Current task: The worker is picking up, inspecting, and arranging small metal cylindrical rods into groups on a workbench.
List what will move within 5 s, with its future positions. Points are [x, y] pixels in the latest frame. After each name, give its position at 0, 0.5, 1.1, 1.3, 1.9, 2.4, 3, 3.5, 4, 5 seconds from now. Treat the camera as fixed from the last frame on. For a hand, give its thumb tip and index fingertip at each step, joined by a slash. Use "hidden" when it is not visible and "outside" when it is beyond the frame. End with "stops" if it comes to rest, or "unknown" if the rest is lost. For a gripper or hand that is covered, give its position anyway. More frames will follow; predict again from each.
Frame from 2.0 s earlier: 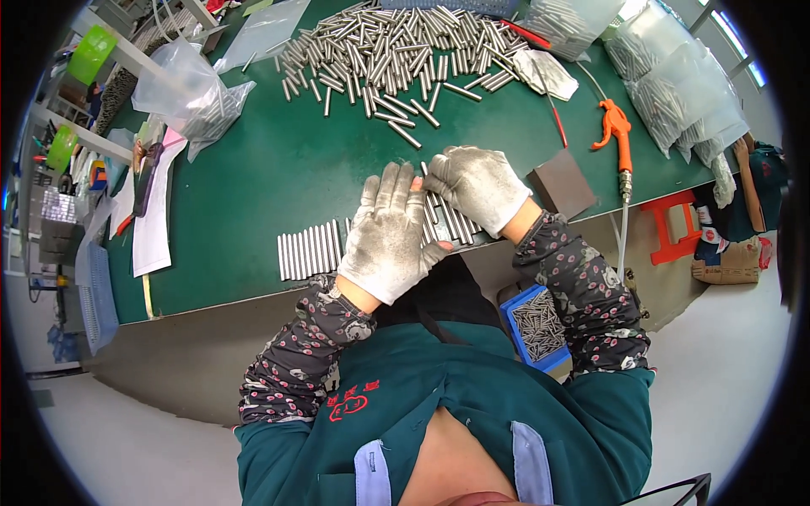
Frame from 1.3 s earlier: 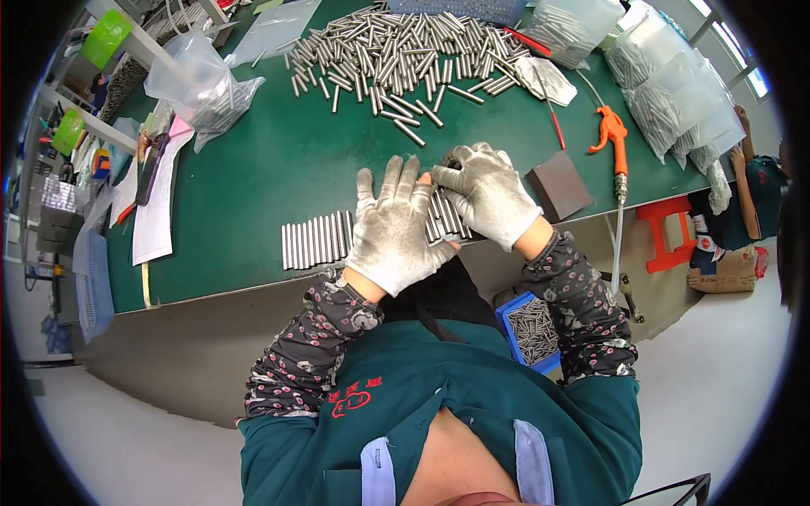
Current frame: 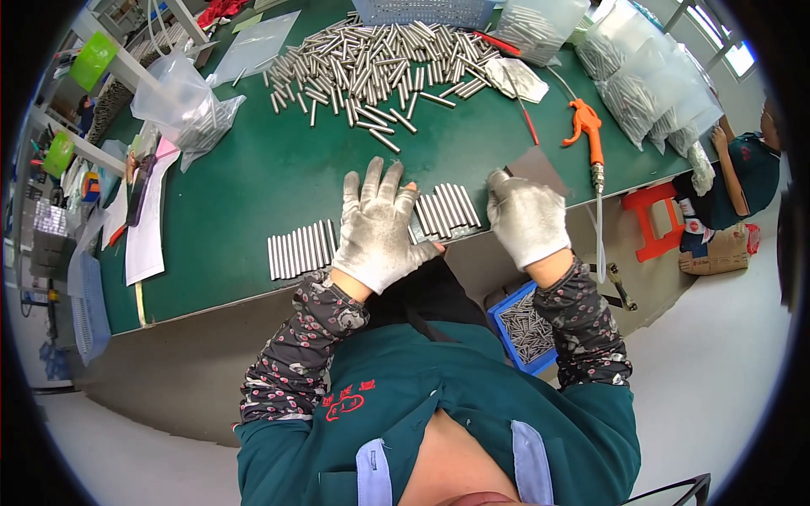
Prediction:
bunch of steel rods: [375, 230] [374, 230] [369, 232] [365, 233] [378, 232] [361, 231] [362, 232] [360, 234] [358, 231] [359, 239]
left hand: [438, 248]/[410, 186] [445, 245]/[425, 182] [395, 262]/[361, 180] [365, 278]/[340, 202] [418, 247]/[386, 190] [366, 240]/[326, 172] [313, 276]/[272, 214] [319, 278]/[285, 251] [369, 263]/[344, 236] [375, 272]/[349, 228]
right hand: [495, 192]/[498, 192] [461, 235]/[459, 175] [448, 237]/[446, 169] [422, 269]/[409, 197] [438, 257]/[431, 186] [430, 251]/[430, 180] [442, 210]/[438, 166] [430, 207]/[428, 171] [369, 231]/[360, 203] [352, 229]/[351, 208]

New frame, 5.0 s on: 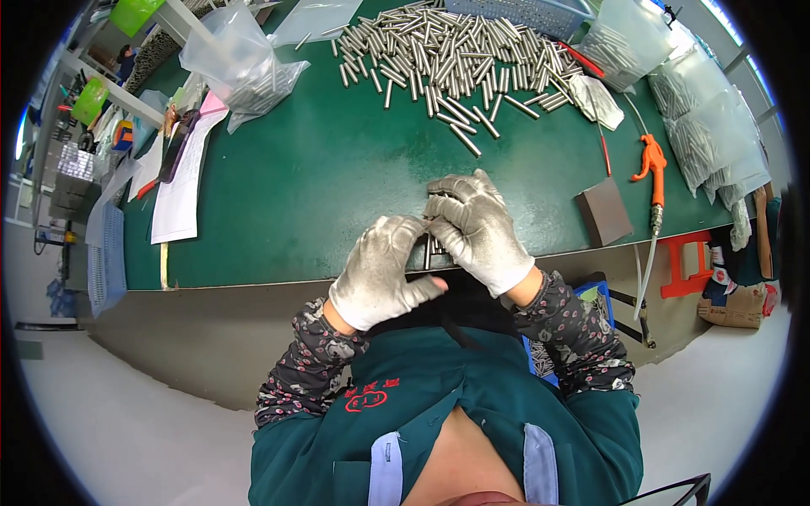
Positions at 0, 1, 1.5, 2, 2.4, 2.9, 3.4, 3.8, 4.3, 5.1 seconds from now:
bunch of steel rods: [434, 243] [439, 237] [440, 240] [438, 304] [439, 317] [401, 211] [408, 136] [404, 155] [407, 157] [401, 169]
left hand: [446, 279]/[425, 229] [415, 264]/[421, 226] [426, 316]/[446, 288] [431, 286]/[463, 259] [453, 304]/[458, 281] [424, 209]/[427, 164] [434, 162]/[403, 107] [430, 185]/[412, 133] [431, 186]/[413, 130] [427, 191]/[412, 137]
right hand: [430, 231]/[430, 209] [421, 267]/[422, 205] [433, 268]/[425, 219] [430, 332]/[416, 261] [432, 295]/[416, 234] [421, 201]/[385, 169] [426, 155]/[433, 129] [424, 174]/[430, 142] [427, 176]/[427, 146] [432, 182]/[430, 158]

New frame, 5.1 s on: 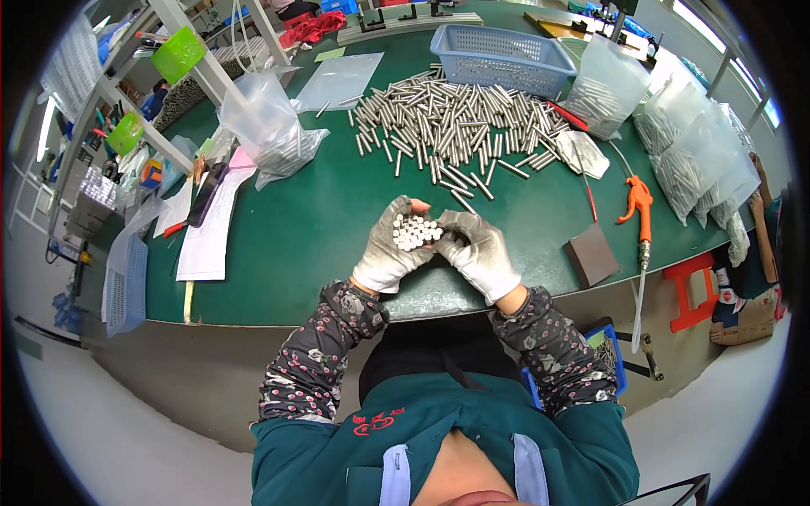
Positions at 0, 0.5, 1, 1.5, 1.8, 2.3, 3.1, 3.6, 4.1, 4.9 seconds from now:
left hand: [438, 251]/[425, 204] [444, 249]/[431, 193] stops

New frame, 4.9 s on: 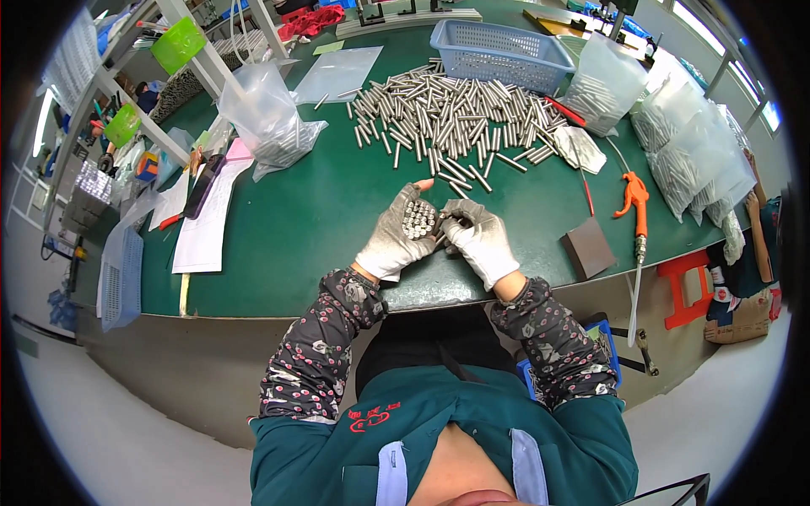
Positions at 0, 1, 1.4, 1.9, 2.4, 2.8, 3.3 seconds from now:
single steel rod: [442, 237] [460, 232] [460, 232] [454, 219] [443, 224] [441, 226] hidden
right hand: [444, 222]/[444, 209] [543, 246]/[535, 232] [535, 227]/[531, 215] [459, 229]/[456, 215] [443, 232]/[443, 216] [441, 230]/[442, 220] [437, 235]/[440, 221]

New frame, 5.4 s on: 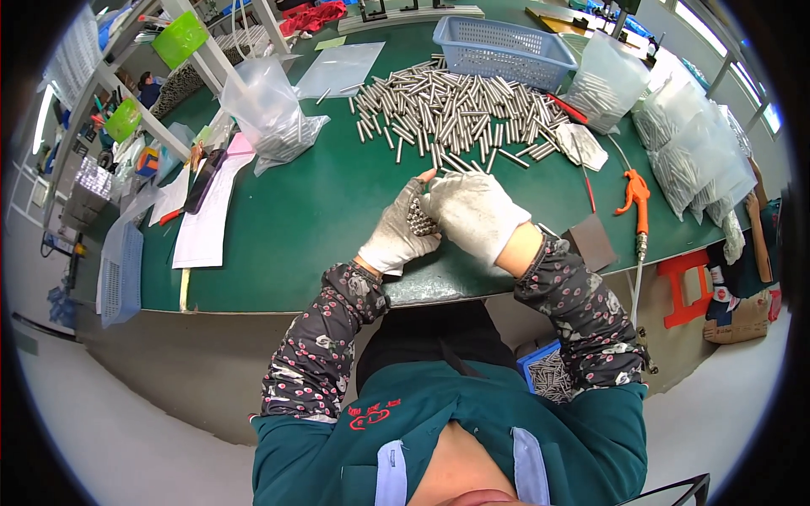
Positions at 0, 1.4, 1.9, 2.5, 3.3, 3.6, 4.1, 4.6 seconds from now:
single steel rod: [434, 185] hidden [548, 244] stops
single steel rod: hidden [437, 210] [536, 246] stops
left hand: [447, 243]/[430, 175] [441, 241]/[432, 175] [439, 239]/[433, 174] [442, 244]/[414, 168] stops
right hand: [440, 214]/[437, 209] [438, 214]/[444, 204] [536, 223]/[536, 220] [432, 227]/[430, 204] [424, 225]/[423, 205] [425, 225]/[425, 204] [426, 223]/[426, 202] [431, 222]/[426, 202]

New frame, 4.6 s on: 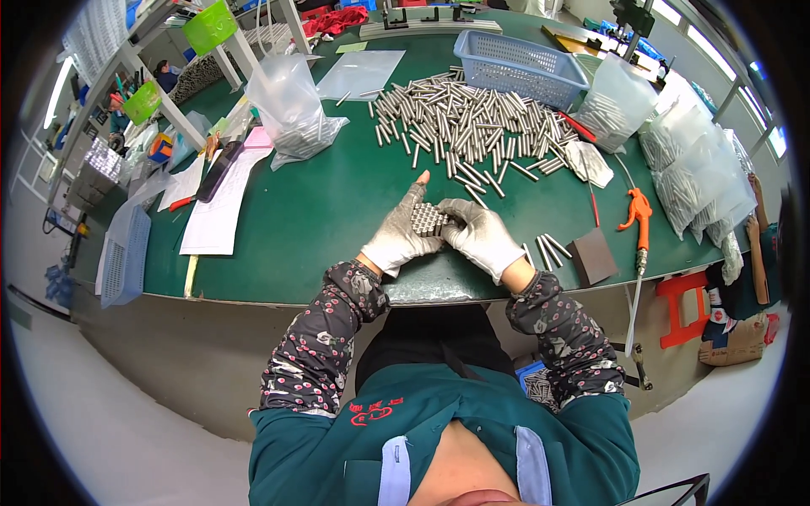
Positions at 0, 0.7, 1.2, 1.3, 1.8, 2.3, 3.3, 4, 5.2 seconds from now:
single steel rod: hidden hidden hidden hidden hidden [452, 203] [435, 188] [523, 266] hidden
left hand: [445, 245]/[424, 174] [445, 256]/[423, 174] [443, 250]/[416, 166] [443, 250]/[416, 165] [449, 247]/[420, 166] [444, 253]/[426, 173] [448, 248]/[428, 171] [446, 248]/[429, 171] [435, 261]/[429, 192]
right hand: [444, 227]/[439, 208] [443, 239]/[442, 214] [446, 236]/[441, 215] [447, 235]/[441, 215] [446, 232]/[444, 210] [458, 211]/[452, 197] [448, 200]/[449, 198] [519, 263]/[519, 247] [438, 237]/[439, 213]

